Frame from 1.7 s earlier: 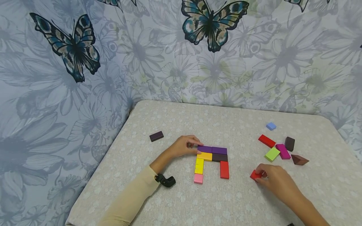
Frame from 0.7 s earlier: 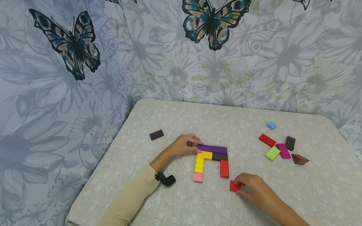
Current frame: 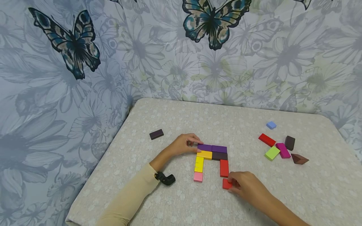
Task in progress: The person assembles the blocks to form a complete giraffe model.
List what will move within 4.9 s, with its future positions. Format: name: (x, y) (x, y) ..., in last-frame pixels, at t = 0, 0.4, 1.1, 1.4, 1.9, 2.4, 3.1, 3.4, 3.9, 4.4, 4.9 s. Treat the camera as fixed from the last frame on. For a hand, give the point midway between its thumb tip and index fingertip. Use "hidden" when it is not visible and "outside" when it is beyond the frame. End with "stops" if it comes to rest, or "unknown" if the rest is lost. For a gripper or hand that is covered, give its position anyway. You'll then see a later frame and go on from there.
lime green block: (272, 153) (272, 153) (272, 153) (272, 153) (272, 153) (272, 153) (257, 150) (246, 149) (236, 148) stops
right hand: (224, 188) (222, 186) (230, 171) (250, 154) (267, 154) (266, 158) (251, 153) (240, 151) (230, 150) (230, 150) (228, 151)

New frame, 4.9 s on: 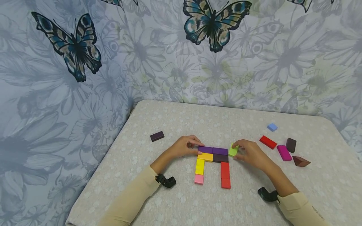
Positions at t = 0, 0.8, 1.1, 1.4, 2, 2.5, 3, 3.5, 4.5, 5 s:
long red rectangular block: (268, 142) (268, 142) (267, 141) (267, 140) (262, 144) (259, 144) (245, 139) (240, 138) (235, 138) (236, 138)
right hand: (229, 153) (234, 145) (244, 141) (256, 139) (256, 142) (253, 145) (241, 139) (236, 136) (231, 137) (245, 137)

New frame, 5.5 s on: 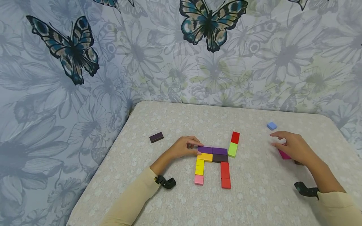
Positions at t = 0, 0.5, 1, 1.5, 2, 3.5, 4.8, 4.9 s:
magenta block: (284, 155) (283, 151) (282, 152) (281, 152) (276, 151) (245, 127) (237, 127) (238, 127)
right hand: (266, 141) (276, 153) (276, 153) (276, 154) (270, 152) (241, 128) (233, 128) (234, 128)

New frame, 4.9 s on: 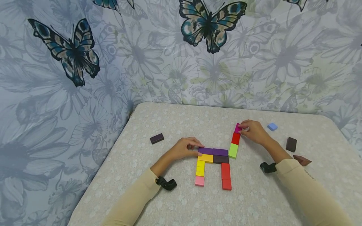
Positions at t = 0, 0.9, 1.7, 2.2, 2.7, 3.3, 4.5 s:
dark brown block: (291, 144) (291, 144) (291, 146) (287, 140) (273, 131) (253, 122) (243, 121)
right hand: (234, 129) (280, 137) (288, 147) (282, 142) (268, 133) (248, 123) (238, 120)

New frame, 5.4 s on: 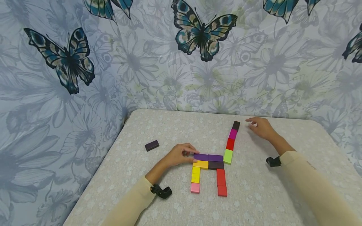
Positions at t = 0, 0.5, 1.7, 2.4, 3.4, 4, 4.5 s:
small light blue block: (266, 130) (266, 129) (246, 121) (239, 119) stops
right hand: (243, 123) (258, 128) (243, 121) (238, 119) (236, 120) (236, 119) (249, 118)

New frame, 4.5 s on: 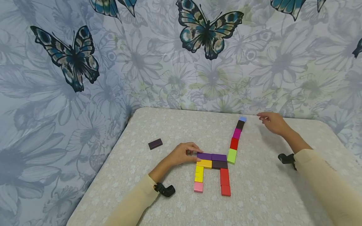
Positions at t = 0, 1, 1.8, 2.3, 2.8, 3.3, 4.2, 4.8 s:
brown triangular block: hidden (300, 165) (294, 165) (293, 166) (292, 171) (294, 173) (283, 163) (268, 139)
right hand: (254, 117) (288, 151) (286, 160) (285, 161) (285, 165) (290, 165) (276, 163) (263, 140)

